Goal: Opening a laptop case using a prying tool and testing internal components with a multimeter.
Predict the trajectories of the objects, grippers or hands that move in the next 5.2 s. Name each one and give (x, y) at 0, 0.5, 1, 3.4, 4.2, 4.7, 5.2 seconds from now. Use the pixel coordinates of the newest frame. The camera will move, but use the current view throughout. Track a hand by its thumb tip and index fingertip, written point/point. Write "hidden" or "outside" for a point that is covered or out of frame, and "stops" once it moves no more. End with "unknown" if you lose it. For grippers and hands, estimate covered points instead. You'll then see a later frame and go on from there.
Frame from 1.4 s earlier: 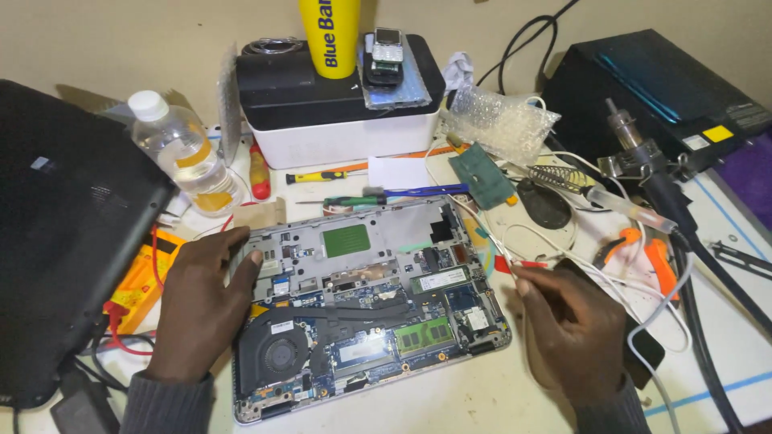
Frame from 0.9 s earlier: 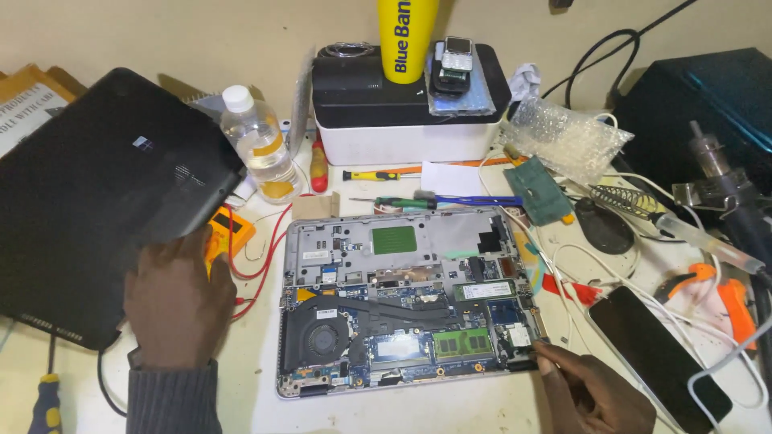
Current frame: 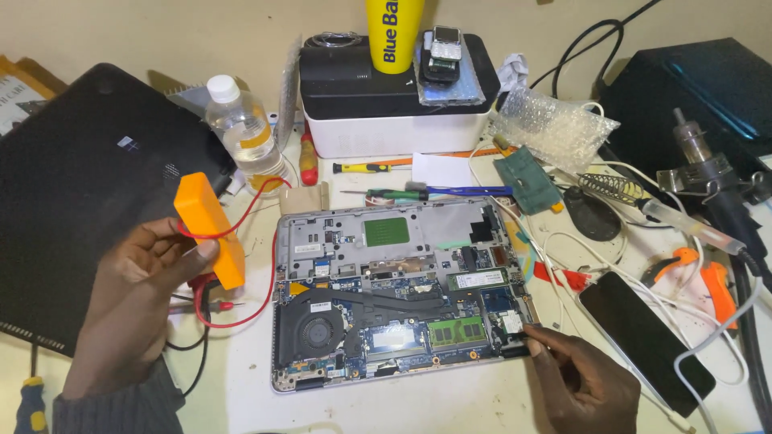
orange multimeter with test leads: (210, 229) (166, 235) (277, 267) hidden (674, 287) (415, 175) (401, 196)
left hand: (211, 249)/(194, 225) (129, 226)/(179, 192) (281, 271)/(296, 228) (170, 313)/(161, 279) unknown
right hand: (534, 344)/(531, 325) (527, 344)/(524, 325) (345, 302)/(342, 241) unknown

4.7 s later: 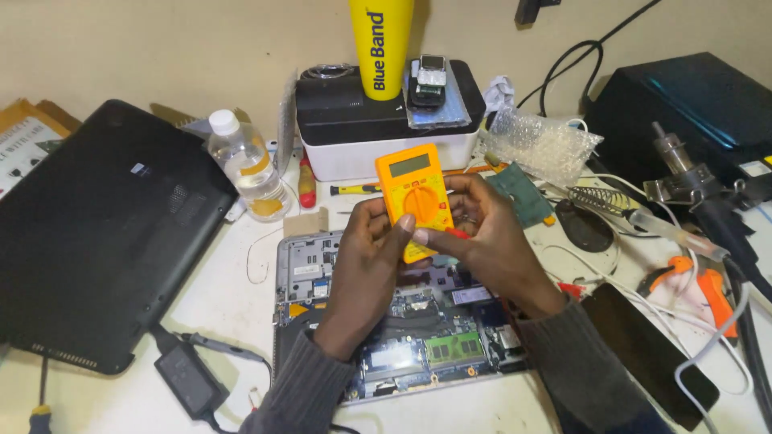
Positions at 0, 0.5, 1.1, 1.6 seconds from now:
orange multimeter with test leads: (415, 200) (402, 221) (387, 216) (389, 214)
left hand: (410, 223)/(405, 214) (400, 245)/(389, 231) (389, 237)/(375, 226) (387, 235)/(377, 224)
right hand: (415, 241)/(433, 192) (434, 249)/(444, 251) (421, 264)/(429, 233) (449, 239)/(438, 231)

